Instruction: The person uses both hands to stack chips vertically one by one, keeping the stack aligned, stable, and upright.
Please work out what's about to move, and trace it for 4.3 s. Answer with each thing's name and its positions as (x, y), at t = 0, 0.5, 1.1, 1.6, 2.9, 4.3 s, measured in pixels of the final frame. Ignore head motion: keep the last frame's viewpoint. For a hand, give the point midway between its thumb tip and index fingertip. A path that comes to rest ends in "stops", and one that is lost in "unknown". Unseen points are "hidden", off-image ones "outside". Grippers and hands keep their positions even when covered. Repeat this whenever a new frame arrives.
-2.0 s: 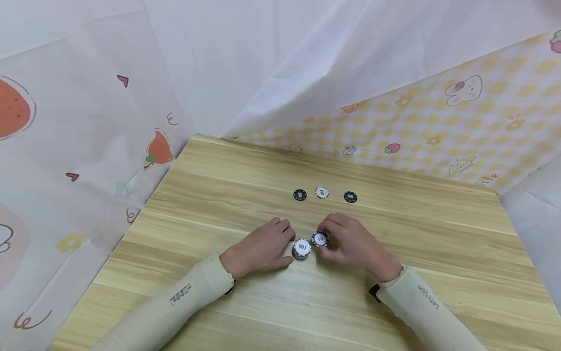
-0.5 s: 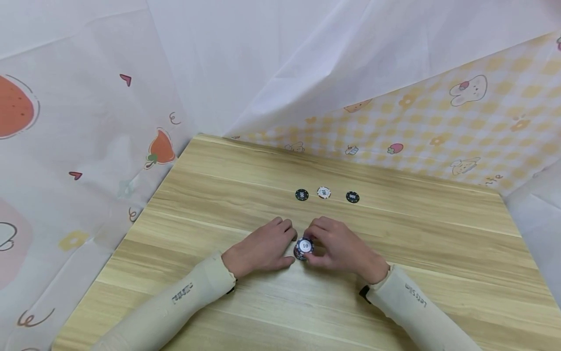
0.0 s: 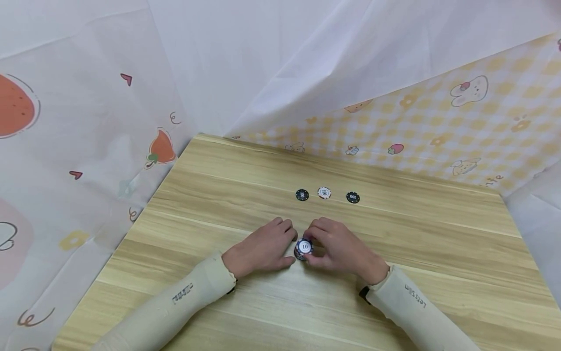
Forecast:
black poker chip: (353, 197) (353, 197) (353, 197) (353, 198) (353, 198) (349, 209)
right hand: (302, 250) (307, 239) (329, 218) (344, 201) (350, 197) (344, 210)

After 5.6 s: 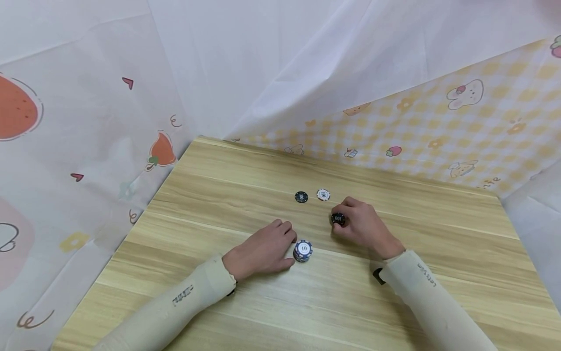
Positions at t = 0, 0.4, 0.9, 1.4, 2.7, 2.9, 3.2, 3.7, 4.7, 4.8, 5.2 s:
black poker chip: (338, 218) (336, 221) (333, 224) (329, 228) (317, 238) (315, 240) (311, 243) (307, 246) stops
right hand: (331, 220) (328, 224) (325, 226) (321, 230) (309, 241) (306, 244) (303, 247) (298, 250) stops

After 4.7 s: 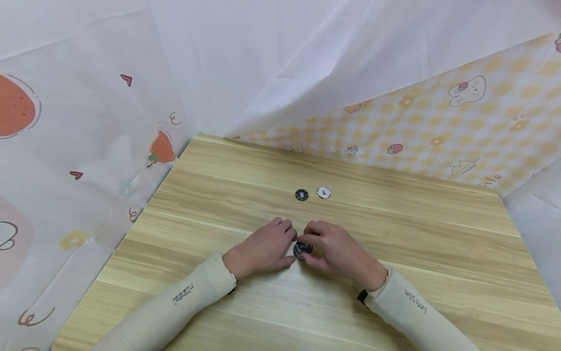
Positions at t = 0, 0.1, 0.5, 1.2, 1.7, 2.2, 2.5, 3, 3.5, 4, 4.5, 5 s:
black poker chip: (302, 195) (302, 195) (302, 195) (302, 195) (302, 195) (304, 196) (304, 195) (302, 197) (299, 202) (298, 211) (299, 218) (298, 222)
left hand: (290, 250) (291, 250) (291, 249) (287, 232) (296, 203) (301, 196) (301, 196) (298, 198) (295, 203) (295, 214) (296, 220) (296, 224)

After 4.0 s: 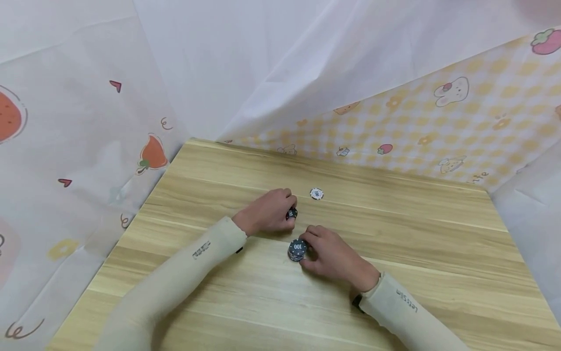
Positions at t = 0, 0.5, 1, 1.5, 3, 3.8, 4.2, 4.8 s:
black poker chip: (291, 213) (292, 219) (291, 223) (293, 230) (298, 245) stops
left hand: (288, 215) (289, 221) (289, 225) (291, 232) (298, 247) (298, 248) (290, 250) (284, 253)
right hand: (297, 254) (297, 254) (297, 253) (297, 253) (297, 250) (297, 251) (299, 252) (312, 215)

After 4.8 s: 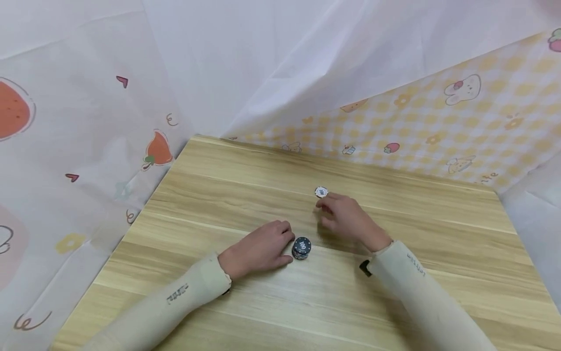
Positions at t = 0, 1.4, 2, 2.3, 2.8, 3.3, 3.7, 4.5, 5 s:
white poker chip: (322, 192) (323, 197) (327, 206) (329, 209) (327, 218) (325, 225) (323, 229) (320, 233) (316, 235)
right hand: (316, 214) (320, 200) (324, 209) (325, 212) (324, 220) (320, 228) (318, 231) (316, 236) (312, 239)

